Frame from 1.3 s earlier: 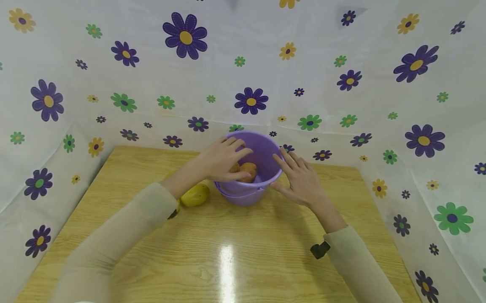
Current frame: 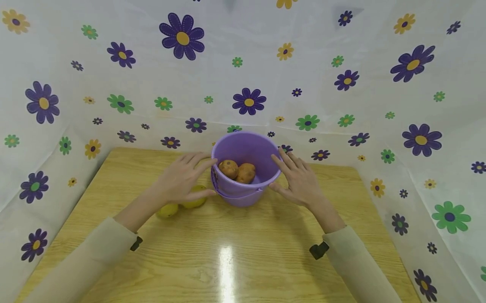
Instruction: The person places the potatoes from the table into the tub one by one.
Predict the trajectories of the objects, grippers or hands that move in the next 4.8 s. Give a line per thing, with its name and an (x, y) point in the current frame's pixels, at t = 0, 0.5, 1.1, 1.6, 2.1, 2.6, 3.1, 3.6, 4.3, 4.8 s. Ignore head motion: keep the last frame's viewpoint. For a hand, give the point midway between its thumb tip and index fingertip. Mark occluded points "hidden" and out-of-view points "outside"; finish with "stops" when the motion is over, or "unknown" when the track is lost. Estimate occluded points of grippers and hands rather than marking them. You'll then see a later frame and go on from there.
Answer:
left hand: (220, 175) (208, 181) (207, 193) (205, 195) (206, 197) (207, 198) (208, 200) (208, 203) stops

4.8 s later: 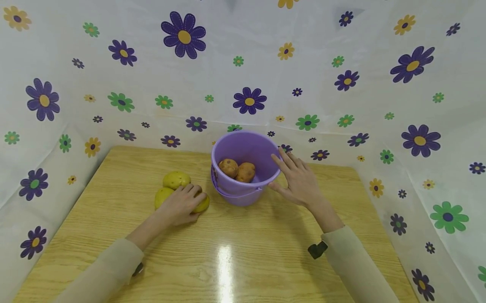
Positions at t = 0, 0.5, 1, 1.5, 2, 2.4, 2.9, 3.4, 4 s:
yellow potato: (199, 201) (201, 201) (202, 194) (200, 183) (201, 167) (211, 161) (226, 158) (236, 159) (242, 159)
left hand: (205, 203) (208, 202) (210, 195) (207, 182) (208, 167) (217, 161) (232, 160) (241, 161) (248, 162)

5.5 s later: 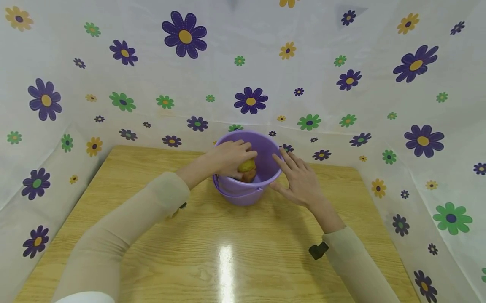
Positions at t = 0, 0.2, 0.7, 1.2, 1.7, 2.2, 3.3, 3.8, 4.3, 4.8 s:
yellow potato: (246, 165) (246, 166) (247, 171) (258, 177) stops
left hand: (251, 167) (250, 167) (249, 166) (249, 163) (247, 163) (236, 163) (205, 177) (192, 190) (186, 201) (183, 205)

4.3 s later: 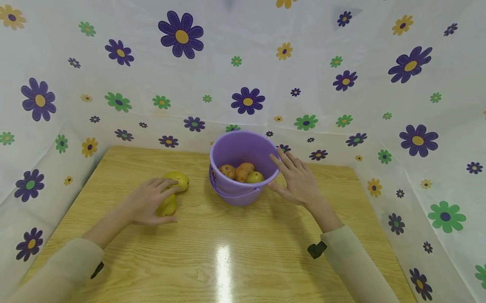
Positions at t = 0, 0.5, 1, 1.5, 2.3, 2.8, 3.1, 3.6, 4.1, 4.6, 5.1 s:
yellow potato: (167, 205) (167, 205) (167, 205) (165, 207) (165, 207) (167, 207) (171, 208) (185, 205) (196, 196) (196, 180) (198, 168)
left hand: (183, 202) (180, 206) (176, 207) (176, 209) (177, 208) (177, 208) (180, 209) (194, 205) (202, 198) (203, 183) (206, 171)

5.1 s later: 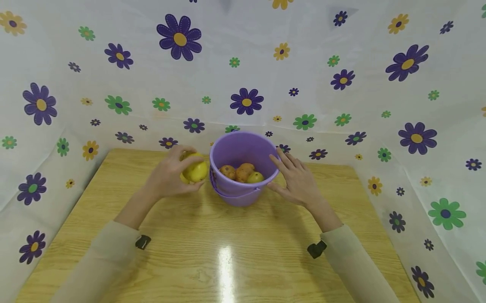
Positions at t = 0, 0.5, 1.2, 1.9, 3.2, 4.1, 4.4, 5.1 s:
yellow potato: (195, 167) (208, 160) (231, 158) (243, 160) (244, 165) stops
left hand: (205, 171) (218, 166) (240, 164) (251, 164) (253, 168) (250, 164) (240, 161) (212, 161)

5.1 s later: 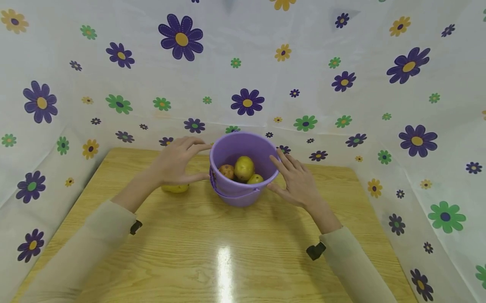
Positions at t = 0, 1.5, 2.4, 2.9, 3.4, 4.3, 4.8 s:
yellow potato: (175, 187) (175, 187) (179, 184) (178, 186) (178, 189) (186, 192) (192, 194)
left hand: (212, 161) (191, 181) (191, 184) (191, 185) (190, 187) (199, 191) (204, 192)

